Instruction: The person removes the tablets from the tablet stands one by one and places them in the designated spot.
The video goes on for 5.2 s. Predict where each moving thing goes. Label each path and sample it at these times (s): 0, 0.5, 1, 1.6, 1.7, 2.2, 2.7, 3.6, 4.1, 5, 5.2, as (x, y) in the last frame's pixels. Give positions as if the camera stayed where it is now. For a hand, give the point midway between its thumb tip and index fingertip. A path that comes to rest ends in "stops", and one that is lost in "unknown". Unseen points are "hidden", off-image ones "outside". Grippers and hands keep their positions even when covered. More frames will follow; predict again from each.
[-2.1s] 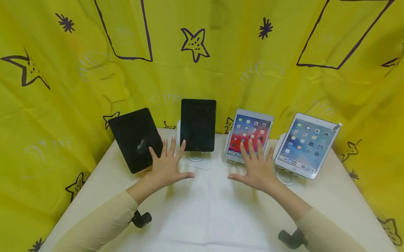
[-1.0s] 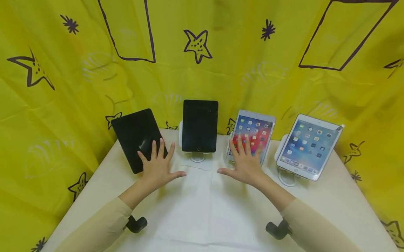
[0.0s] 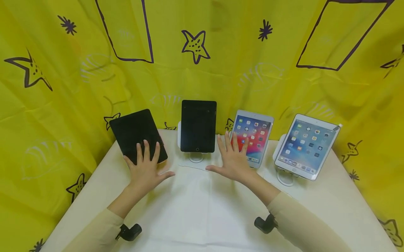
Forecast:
left hand: (168, 159) (162, 157) (159, 153) (150, 152) (148, 152) (140, 153) (133, 153) (130, 154) (131, 156) stops
right hand: (216, 152) (208, 147) (202, 144) (188, 143) (187, 143) (181, 144) (171, 142) (162, 145) (159, 145) stops

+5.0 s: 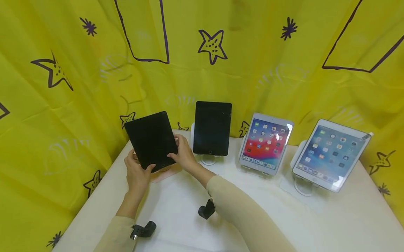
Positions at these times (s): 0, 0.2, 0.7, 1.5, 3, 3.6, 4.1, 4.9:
black tablet: (151, 141) (150, 142) (148, 142) (156, 149) (179, 182) (184, 194) (181, 200) (173, 195)
left hand: (146, 157) (146, 157) (144, 157) (145, 162) (165, 185) (171, 196) (169, 201) (162, 197)
right hand: (173, 145) (172, 144) (172, 145) (181, 155) (200, 188) (206, 200) (203, 204) (194, 201)

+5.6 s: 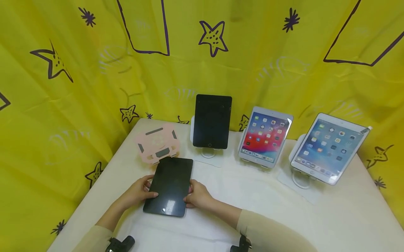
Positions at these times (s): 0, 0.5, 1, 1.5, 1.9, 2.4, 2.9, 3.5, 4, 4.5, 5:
left hand: (159, 186) (157, 185) (155, 182) (161, 170) (169, 160) (178, 154) (185, 150) (193, 137) (200, 134) (202, 126) (202, 126)
right hand: (190, 191) (186, 193) (188, 186) (195, 175) (203, 163) (208, 155) (220, 144) (227, 138) (228, 134) (228, 131) (227, 129)

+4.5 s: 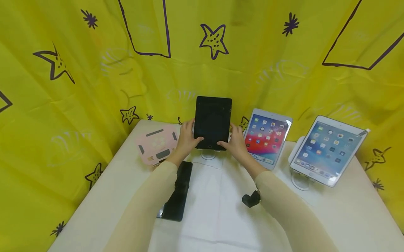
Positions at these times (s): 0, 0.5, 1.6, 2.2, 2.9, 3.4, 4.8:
black tablet: (212, 123) (213, 123) (213, 124) (217, 130) (218, 144) (217, 157) (210, 194)
left hand: (202, 128) (202, 127) (202, 126) (204, 133) (204, 147) (203, 160) (198, 191)
right hand: (228, 132) (227, 131) (228, 131) (233, 136) (236, 149) (235, 164) (229, 200)

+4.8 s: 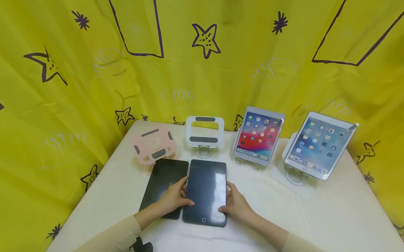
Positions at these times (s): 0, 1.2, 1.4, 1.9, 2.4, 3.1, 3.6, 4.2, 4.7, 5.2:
black tablet: (206, 192) (215, 199) stops
left hand: (194, 190) (197, 179) (201, 176) (212, 173) (223, 166) (239, 148) (239, 139) (248, 132) (248, 134) (245, 137)
right hand: (225, 197) (225, 192) (229, 186) (234, 178) (245, 175) (263, 159) (275, 146) stops

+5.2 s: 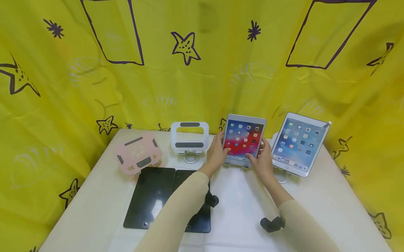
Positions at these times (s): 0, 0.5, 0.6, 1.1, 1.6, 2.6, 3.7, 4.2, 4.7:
white tablet with red and blue screen: (243, 141) (243, 140) (243, 140) (243, 140) (242, 147) (238, 176) (234, 200) stops
left hand: (230, 140) (230, 140) (230, 139) (230, 139) (229, 147) (225, 174) (221, 200) (223, 197) (230, 194)
right hand: (257, 146) (258, 145) (259, 145) (261, 145) (260, 152) (257, 179) (252, 202) (251, 203) (261, 194)

